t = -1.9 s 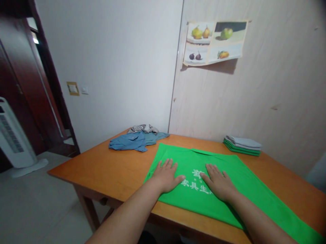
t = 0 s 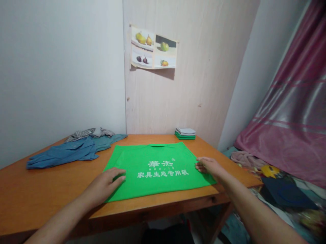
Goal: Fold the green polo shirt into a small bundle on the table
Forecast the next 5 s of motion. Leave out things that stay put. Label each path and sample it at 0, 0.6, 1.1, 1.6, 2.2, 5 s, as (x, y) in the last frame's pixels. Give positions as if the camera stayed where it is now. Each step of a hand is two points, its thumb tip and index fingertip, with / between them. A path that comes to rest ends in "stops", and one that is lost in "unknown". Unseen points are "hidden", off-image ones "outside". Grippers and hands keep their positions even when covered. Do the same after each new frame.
left hand: (126, 177)/(128, 174) (106, 196)/(111, 190) (102, 197)/(107, 195) (94, 191)/(97, 192) (108, 160)/(106, 161) (126, 154)/(124, 153)
right hand: (196, 158)/(195, 163) (215, 183)/(209, 181) (209, 181)/(209, 182) (213, 169)/(214, 171) (199, 150)/(199, 151) (181, 154)/(181, 152)

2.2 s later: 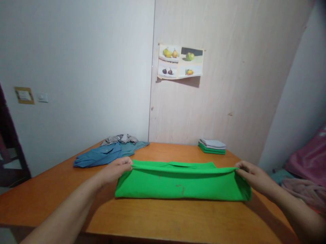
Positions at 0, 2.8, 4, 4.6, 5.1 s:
green polo shirt: (181, 181) (179, 178) (175, 177) stops
left hand: (133, 168)/(131, 169) (148, 163)/(146, 161) (138, 160)/(136, 159) (153, 168)/(149, 161) (157, 168)/(154, 161)
right hand: (235, 170)/(236, 172) (208, 170)/(207, 167) (210, 166)/(212, 162) (199, 167)/(204, 163) (195, 164)/(198, 159)

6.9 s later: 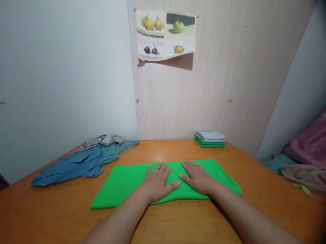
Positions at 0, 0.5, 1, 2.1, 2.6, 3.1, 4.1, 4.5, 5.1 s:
left hand: (179, 184)/(171, 169) (180, 190)/(171, 169) (180, 194)/(171, 169) (180, 193)/(171, 169) stops

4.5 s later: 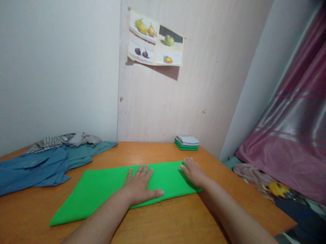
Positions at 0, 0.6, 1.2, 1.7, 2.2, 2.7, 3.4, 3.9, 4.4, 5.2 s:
right hand: (181, 167)/(185, 160) (175, 168)/(180, 160) (167, 169)/(172, 162) (157, 174)/(161, 164) (157, 176)/(161, 165) (153, 179)/(156, 168) (153, 178)/(155, 168) unknown

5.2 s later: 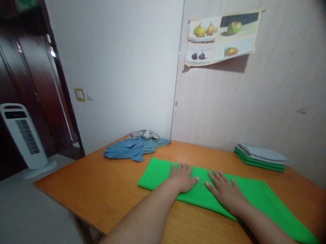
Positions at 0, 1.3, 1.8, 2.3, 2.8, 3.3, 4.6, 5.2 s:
left hand: (200, 177)/(193, 166) (175, 167)/(163, 161) (172, 165)/(160, 160) unknown
right hand: (206, 185)/(209, 174) (215, 196)/(208, 185) (218, 195)/(209, 185) (218, 196)/(208, 185) (209, 187)/(210, 174) (206, 184)/(209, 174) (205, 184)/(206, 174) (201, 196)/(201, 177)

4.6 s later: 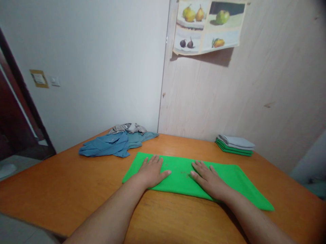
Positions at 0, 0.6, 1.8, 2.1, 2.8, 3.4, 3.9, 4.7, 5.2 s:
left hand: (171, 172)/(163, 160) (181, 189)/(174, 165) unknown
right hand: (191, 174)/(192, 165) (187, 186)/(187, 168) (200, 169)/(206, 162) (212, 164)/(222, 160) (218, 166)/(230, 165) (211, 165)/(217, 161) unknown

